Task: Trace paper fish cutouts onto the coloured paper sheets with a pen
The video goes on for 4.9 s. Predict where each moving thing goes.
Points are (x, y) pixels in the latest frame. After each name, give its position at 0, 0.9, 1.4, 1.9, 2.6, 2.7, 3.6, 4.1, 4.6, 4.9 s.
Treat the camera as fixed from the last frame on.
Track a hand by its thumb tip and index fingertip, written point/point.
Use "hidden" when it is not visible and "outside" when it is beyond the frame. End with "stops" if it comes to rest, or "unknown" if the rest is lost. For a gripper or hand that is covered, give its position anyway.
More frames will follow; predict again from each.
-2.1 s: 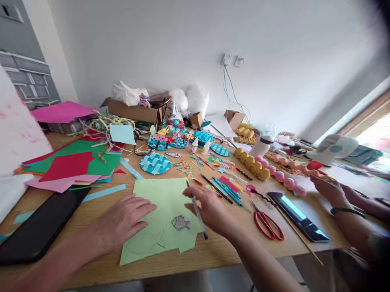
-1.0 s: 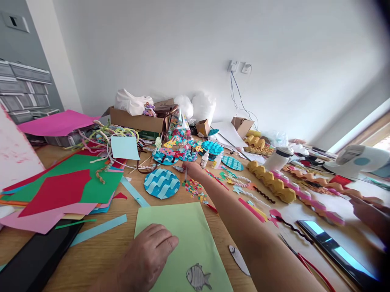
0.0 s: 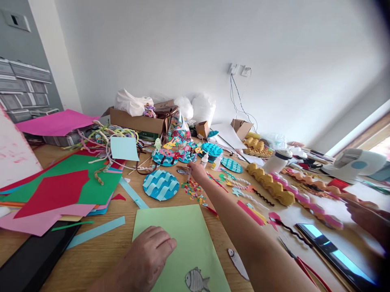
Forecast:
left hand: (165, 245)/(177, 250) (163, 245)/(177, 251) (163, 245)/(177, 252) (162, 247)/(176, 253) (163, 244)/(175, 252) (162, 243)/(175, 252) (162, 245)/(175, 252) (162, 244)/(175, 251) (161, 242)/(174, 249) (162, 239)/(174, 243)

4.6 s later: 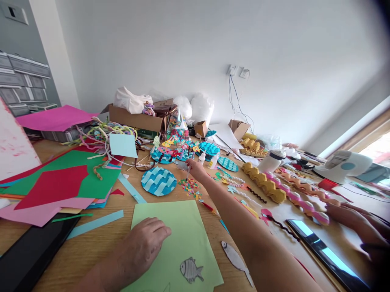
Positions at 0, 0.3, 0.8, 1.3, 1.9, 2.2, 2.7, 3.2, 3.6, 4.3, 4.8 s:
clear ballpoint pen with black tip: (188, 170) (189, 172) (190, 174) (204, 262) (198, 288) outside (255, 284) outside outside outside outside
round striped paper fish cutout: (191, 269) (191, 269) (191, 269) (191, 269) (189, 272) (188, 266) (217, 266) (246, 265) stops
long striped paper fish cutout: (182, 164) (182, 166) (182, 171) outside outside outside outside outside outside outside outside
left hand: (159, 233)/(171, 240) (159, 231)/(170, 235) (157, 225)/(169, 224) (182, 253)/(180, 250) (175, 278)/(177, 279) (173, 281)/(177, 286) (168, 277)/(165, 278) outside (158, 283)/(170, 287) outside outside

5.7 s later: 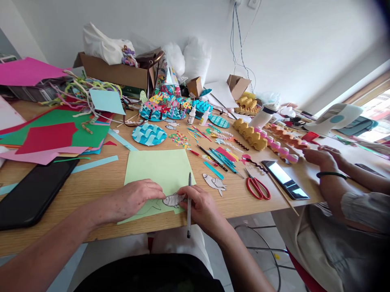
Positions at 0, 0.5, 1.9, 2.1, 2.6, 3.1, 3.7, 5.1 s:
left hand: (150, 195)/(167, 203) (157, 196)/(167, 206) (66, 175)/(73, 159) (65, 174)/(71, 155) (62, 172)/(71, 153) (125, 194)/(144, 195) (151, 195)/(161, 202) (156, 204)/(170, 205)

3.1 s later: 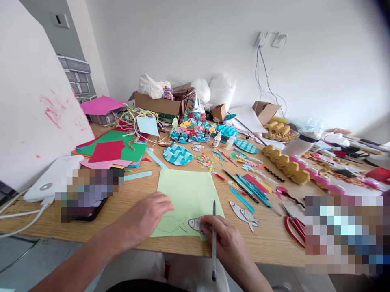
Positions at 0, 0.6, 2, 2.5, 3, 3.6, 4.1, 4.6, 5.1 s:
clear ballpoint pen with black tip: (214, 241) (214, 238) (214, 236) (215, 236) (216, 237) (250, 234) (228, 226) stops
left hand: (159, 207)/(174, 212) (180, 213)/(188, 224) (183, 225)/(197, 229) (185, 228)/(197, 230) (189, 223)/(200, 234) (198, 219)/(195, 235) (198, 220)/(194, 233) (198, 217)/(196, 231) (190, 217)/(197, 226)
right hand: (207, 226)/(200, 225) (207, 227)/(200, 225) (207, 230)/(201, 224) (207, 230)/(201, 222) (207, 228)/(202, 221) (222, 228)/(217, 230) (211, 234)/(206, 233) (211, 235)/(206, 234) (208, 235)/(203, 234)

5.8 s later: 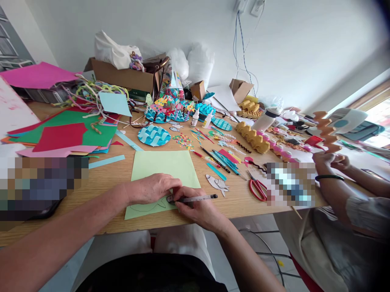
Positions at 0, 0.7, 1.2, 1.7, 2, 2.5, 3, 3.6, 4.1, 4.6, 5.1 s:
clear ballpoint pen with black tip: (195, 199) (192, 197) (198, 196) (201, 196) (197, 198) (191, 197) (193, 193) (208, 205) (205, 204) (204, 202) (203, 195)
left hand: (169, 191)/(173, 198) (176, 188)/(173, 196) (173, 188)/(177, 196) (173, 188)/(177, 197) (174, 188)/(177, 198) (175, 188)/(175, 196) (174, 187)/(176, 195) (174, 186)/(179, 193) (171, 188)/(179, 197) (169, 219)/(179, 217) (170, 213)/(179, 207)
right hand: (178, 204)/(174, 205) (175, 200)/(174, 202) (184, 202)/(184, 202) (188, 207)/(183, 207) (183, 206)/(177, 206) (176, 201)/(174, 203) (177, 197)/(175, 199) (187, 199)/(185, 200) (189, 194)/(187, 194) (188, 194)/(186, 194) (185, 194)/(183, 195)

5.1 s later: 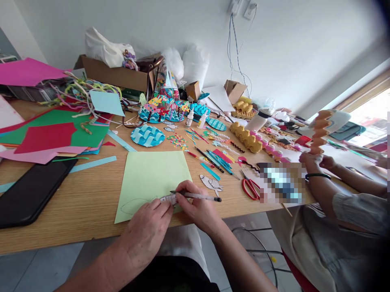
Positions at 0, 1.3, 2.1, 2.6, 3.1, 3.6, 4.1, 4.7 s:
clear ballpoint pen with black tip: (196, 195) (184, 191) (190, 188) (188, 190) (189, 189) (189, 188) (191, 189) (195, 191)

